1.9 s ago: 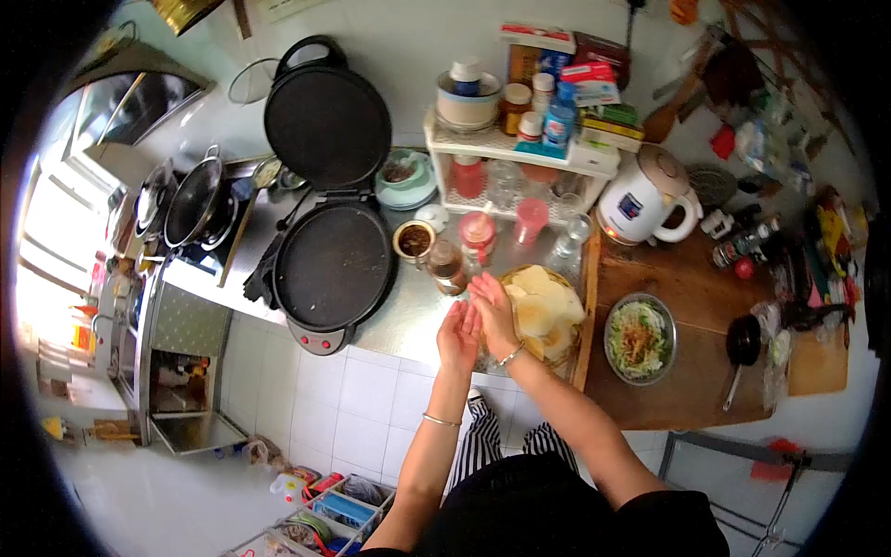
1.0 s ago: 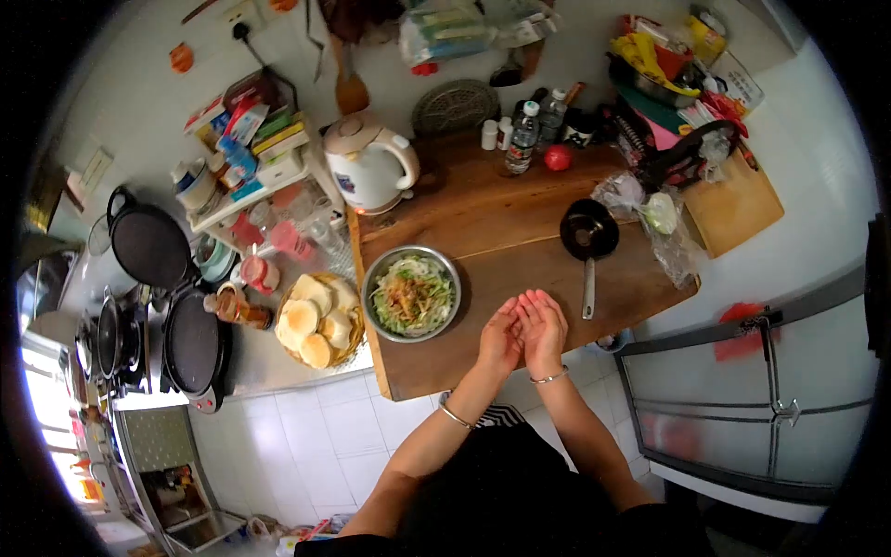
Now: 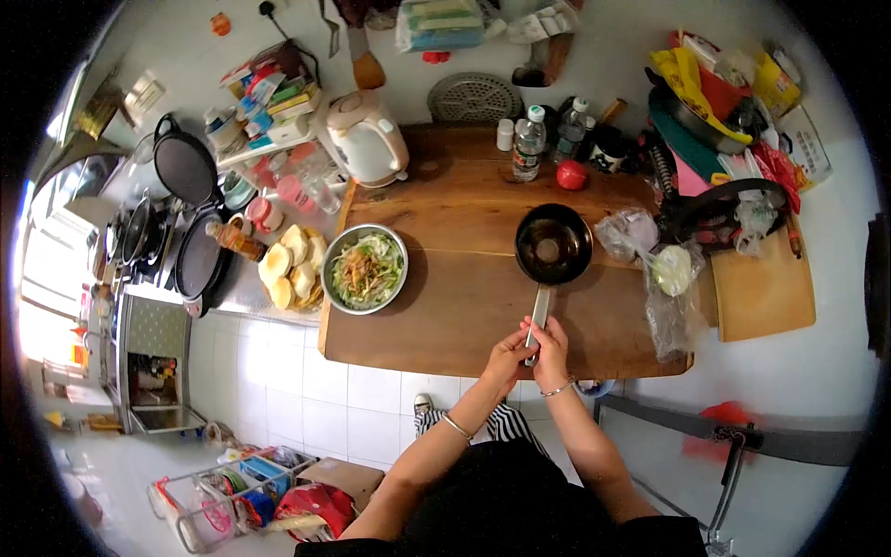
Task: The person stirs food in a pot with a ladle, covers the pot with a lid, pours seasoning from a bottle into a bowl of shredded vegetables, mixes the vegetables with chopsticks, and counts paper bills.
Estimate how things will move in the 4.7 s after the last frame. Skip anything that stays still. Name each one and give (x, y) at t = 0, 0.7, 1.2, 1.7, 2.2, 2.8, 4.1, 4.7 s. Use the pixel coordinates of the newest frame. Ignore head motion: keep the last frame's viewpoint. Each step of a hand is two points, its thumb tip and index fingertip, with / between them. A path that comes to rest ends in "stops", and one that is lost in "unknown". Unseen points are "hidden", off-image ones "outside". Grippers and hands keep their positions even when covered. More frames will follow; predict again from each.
small black pan with metal handle: (551, 252) (272, 320) (195, 374) (161, 386) (135, 388) (130, 382) (159, 386) (168, 388)
left hand: (533, 345)/(537, 329) (300, 426)/(295, 406) (224, 422)/(221, 412) (180, 403)/(178, 399) (146, 396)/(144, 393) (134, 380)/(134, 379) (156, 386)/(156, 387) (169, 384)/(170, 384)
right hand: (534, 325)/(532, 317) (279, 410)/(283, 410) (209, 419)/(214, 419) (172, 406)/(176, 407) (141, 397)/(144, 398) (130, 381)/(132, 382) (157, 386)/(157, 387) (168, 385)/(169, 386)

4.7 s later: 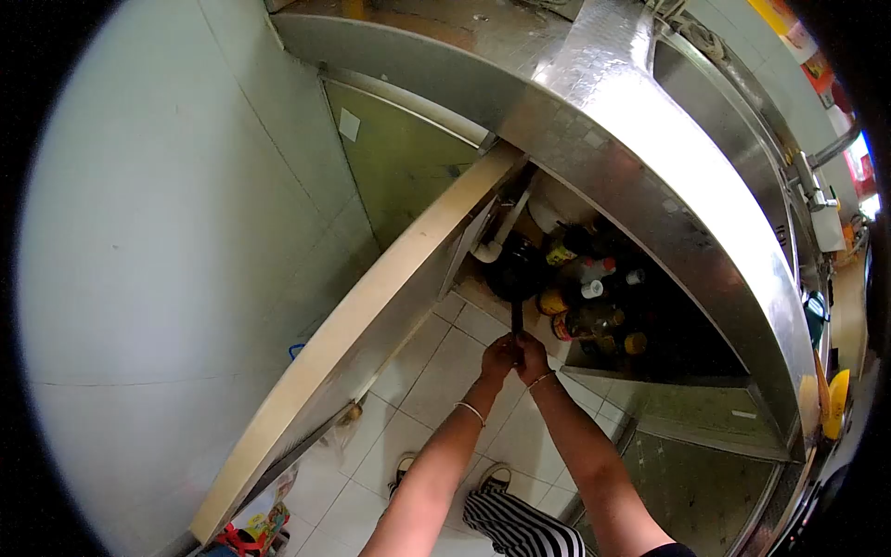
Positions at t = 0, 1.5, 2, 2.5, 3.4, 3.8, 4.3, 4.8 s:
green metal-edged cabinet door: (376, 327) (390, 345) (497, 409) (621, 376) (583, 369) stops
left hand: (519, 344)/(517, 334) (283, 526)/(255, 474) outside/(575, 555) (753, 428)/(751, 402) (825, 434)/(824, 428) unknown
right hand: (518, 334)/(513, 332) outside outside (771, 448)/(756, 435) (792, 490)/(794, 453) unknown

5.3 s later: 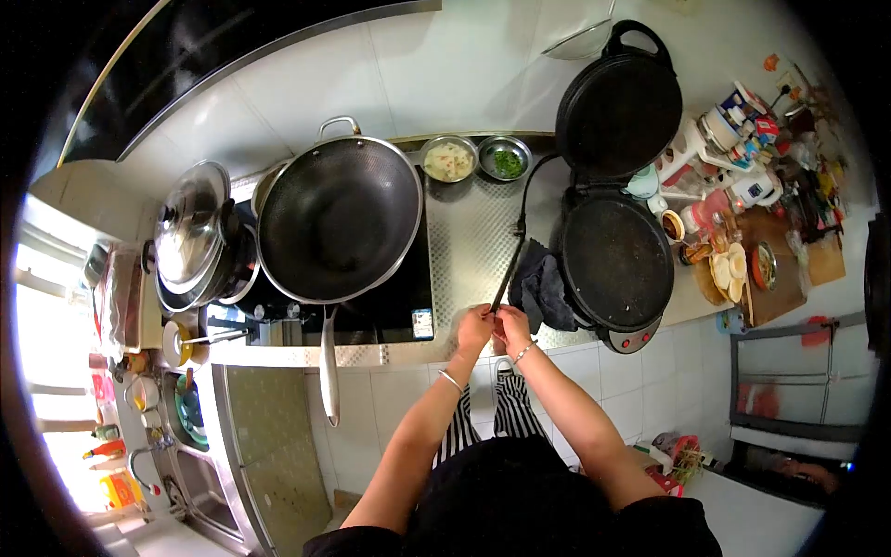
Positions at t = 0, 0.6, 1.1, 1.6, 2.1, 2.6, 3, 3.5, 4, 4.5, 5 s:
pair of dark chopsticks: (507, 277) (486, 299) (547, 313) (639, 341) (577, 368) (607, 345) (593, 321) (663, 302) (710, 299) (651, 299) (648, 304)
left hand: (492, 314)/(490, 305) (496, 348)/(500, 347) (503, 330)/(516, 331) (633, 331)/(635, 318) (581, 374)/(586, 373) (543, 310)/(523, 293) (563, 299)/(550, 284) (657, 319)/(658, 312) (702, 305)/(704, 300) (650, 310)/(651, 303) (656, 321)/(655, 315)
right hand: (500, 313)/(498, 308) (498, 329)/(492, 305) (552, 314)/(542, 306) (654, 329)/(641, 323) (602, 366)/(592, 365) (622, 343)/(612, 342) (616, 322)/(607, 321) (690, 299)/(682, 302) (728, 304)/(726, 304) (677, 293)/(672, 297) (684, 291)/(677, 297)

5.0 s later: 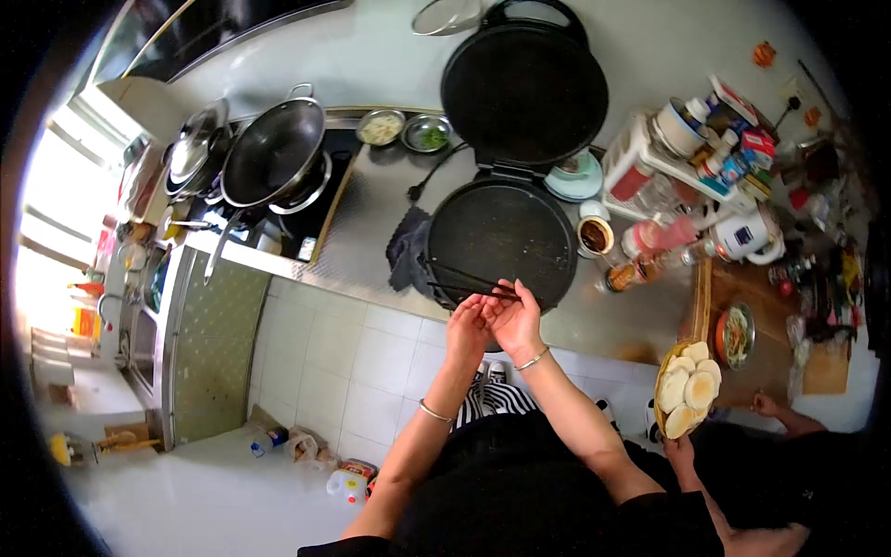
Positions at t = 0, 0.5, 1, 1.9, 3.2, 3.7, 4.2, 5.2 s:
pair of dark chopsticks: (480, 285) (560, 293) (688, 326) (766, 348) (713, 295) (711, 327) stops
steel bowl of shredded vegetables: (735, 336) (735, 336) (735, 336) (734, 334) (668, 316) stops
left hand: (475, 305)/(477, 298) (537, 300)/(540, 295) (658, 328)/(659, 324) (724, 325)/(726, 324) (652, 320)/(651, 311) (662, 344)/(662, 345) (653, 342)/(653, 344) (653, 339)/(654, 343)
right hand: (520, 282)/(505, 284) (587, 297)/(573, 293) (702, 340)/(696, 334) (774, 360)/(771, 354) (728, 298)/(722, 297) (706, 321)/(704, 318) stops

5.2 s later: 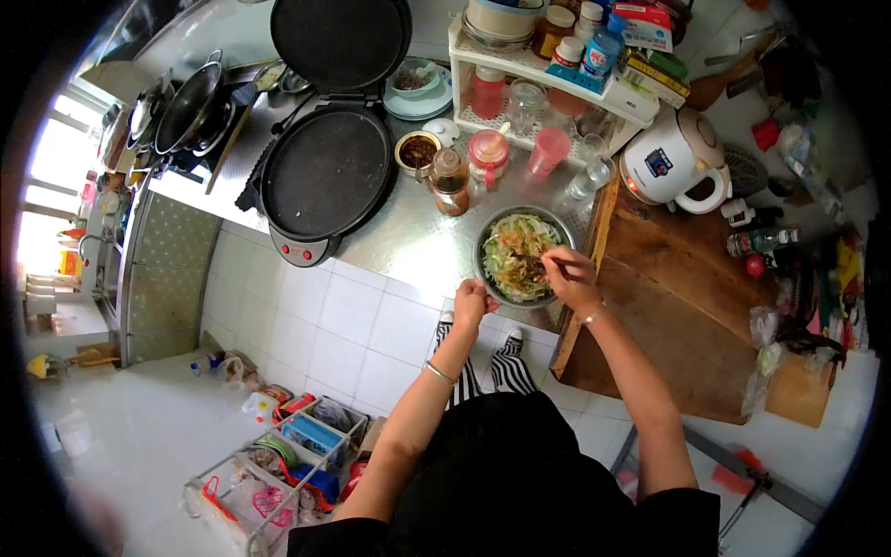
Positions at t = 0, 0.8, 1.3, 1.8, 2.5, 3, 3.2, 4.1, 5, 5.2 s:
pair of dark chopsticks: (554, 263) (545, 268) (561, 241) (568, 232) (552, 255) (534, 238) (559, 244) (586, 227) (556, 255) (576, 249)
right hand: (546, 261)/(548, 263) (534, 266)/(532, 265) (554, 236)/(551, 240) (563, 225)/(560, 228) (546, 252)/(547, 255) (528, 232)/(527, 239) (554, 238)/(553, 242) (580, 217)/(577, 225) (542, 249)/(539, 253) (560, 245)/(561, 243)

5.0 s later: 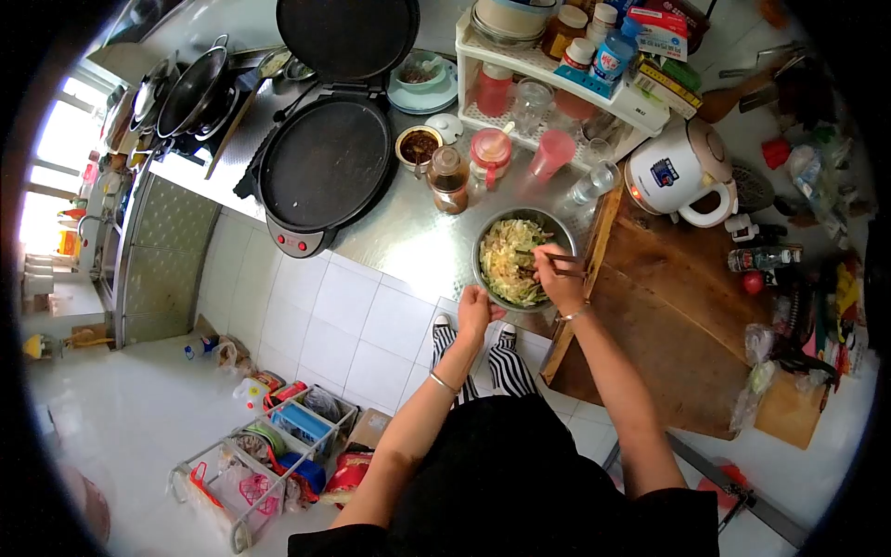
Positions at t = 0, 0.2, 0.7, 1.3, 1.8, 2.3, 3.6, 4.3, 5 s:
pair of dark chopsticks: (553, 262) (573, 256) (561, 274) (551, 265) (552, 262) (544, 290) (552, 235) (587, 248) (575, 263)
right hand: (539, 254)/(536, 259) (558, 251)/(559, 249) (548, 272)/(546, 273) (539, 260)/(537, 259) (557, 253)/(551, 257) (521, 278)/(518, 277) (542, 229)/(538, 233) (584, 242)/(576, 240) (566, 252)/(560, 251)

